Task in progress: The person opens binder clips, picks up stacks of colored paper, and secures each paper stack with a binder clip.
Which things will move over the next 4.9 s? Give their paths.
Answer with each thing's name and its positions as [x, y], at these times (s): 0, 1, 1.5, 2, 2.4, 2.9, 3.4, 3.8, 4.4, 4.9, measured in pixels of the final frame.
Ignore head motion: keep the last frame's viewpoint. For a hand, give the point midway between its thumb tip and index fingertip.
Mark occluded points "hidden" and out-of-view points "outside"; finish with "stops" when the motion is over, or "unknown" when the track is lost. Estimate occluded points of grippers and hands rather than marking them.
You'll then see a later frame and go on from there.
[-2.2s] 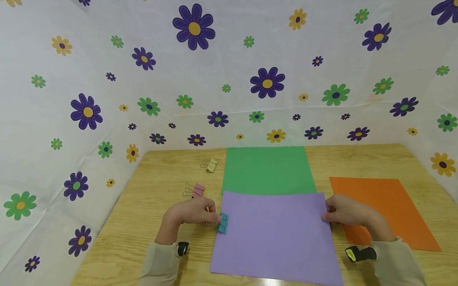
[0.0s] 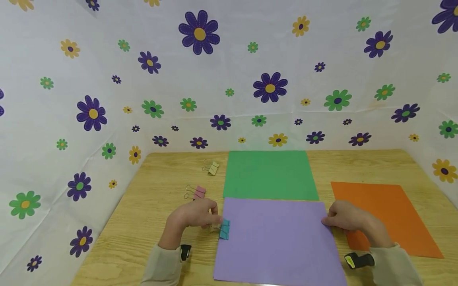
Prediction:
left hand: [212, 215] [211, 216] [211, 216] [211, 215] [209, 215] [209, 215] [208, 214] [208, 214] [209, 211] [200, 186]
right hand: [314, 220] [314, 220] [314, 219] [313, 199] [308, 184] [290, 166] [272, 168] unknown

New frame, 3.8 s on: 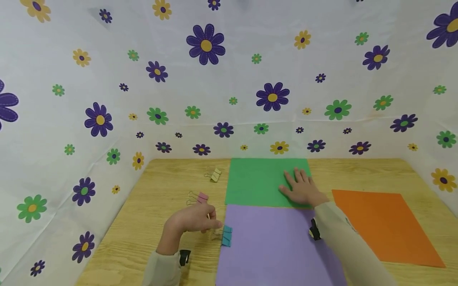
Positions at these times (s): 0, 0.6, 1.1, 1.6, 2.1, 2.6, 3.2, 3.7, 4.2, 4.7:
pink binder clip: [202, 198] [202, 198] [202, 198] [202, 201] [203, 205] [205, 204] [200, 208] [200, 200] [199, 193] [196, 180]
left hand: [211, 220] [212, 217] [203, 191] [189, 189] [190, 197] stops

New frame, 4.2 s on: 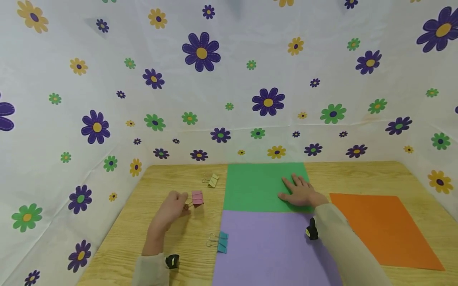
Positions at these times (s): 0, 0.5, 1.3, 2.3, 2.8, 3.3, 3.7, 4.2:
pink binder clip: [197, 198] [193, 185] [195, 168] [195, 170] stops
left hand: [181, 195] [179, 184] [186, 170] [185, 171] [183, 174] [185, 174] [187, 173] [183, 178]
right hand: [271, 183] [275, 184] [278, 185] [287, 181] [290, 182] [290, 182] [292, 182] [297, 181]

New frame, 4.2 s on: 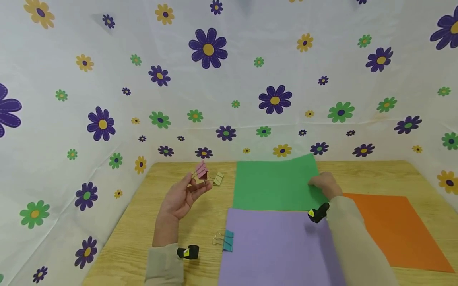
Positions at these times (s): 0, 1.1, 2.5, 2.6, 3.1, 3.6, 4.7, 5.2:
green paper stack: [276, 184] [284, 180] [287, 176] [288, 176] [292, 173] [295, 169] [297, 171] [299, 172]
pink binder clip: [201, 171] [195, 167] [194, 166] [195, 167] [200, 168] [203, 168] [208, 174] [211, 176]
left hand: [188, 176] [188, 172] [189, 170] [190, 170] [196, 170] [199, 170] stops
right hand: [302, 180] [305, 170] [313, 176] [313, 175] [316, 174] [321, 171] [326, 170] [328, 170]

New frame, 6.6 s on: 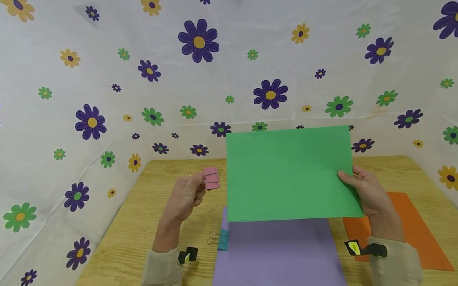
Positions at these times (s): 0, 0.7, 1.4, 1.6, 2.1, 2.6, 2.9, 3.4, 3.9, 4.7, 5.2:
green paper stack: [292, 173] [289, 175] [288, 177] [288, 177] [285, 178] [281, 179] [280, 179] [279, 179] stops
pink binder clip: [211, 178] [216, 180] stops
right hand: [323, 168] [320, 167] [319, 168] [319, 168] [316, 168] [312, 168] [311, 168] [309, 169] stops

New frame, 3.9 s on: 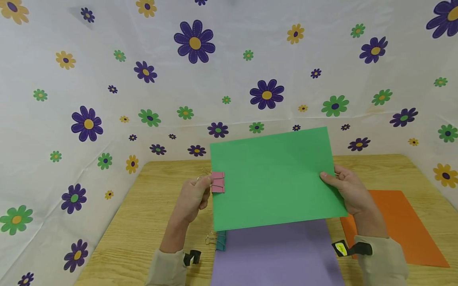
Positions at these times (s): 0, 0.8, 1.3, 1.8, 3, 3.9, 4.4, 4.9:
pink binder clip: [218, 182] [217, 182] [216, 182] [218, 178] [226, 172] [228, 176] stops
left hand: [201, 184] [200, 183] [202, 182] [207, 176] [210, 166] [215, 172] stops
right hand: [304, 168] [306, 170] [305, 170] [306, 168] [300, 170] [298, 176] stops

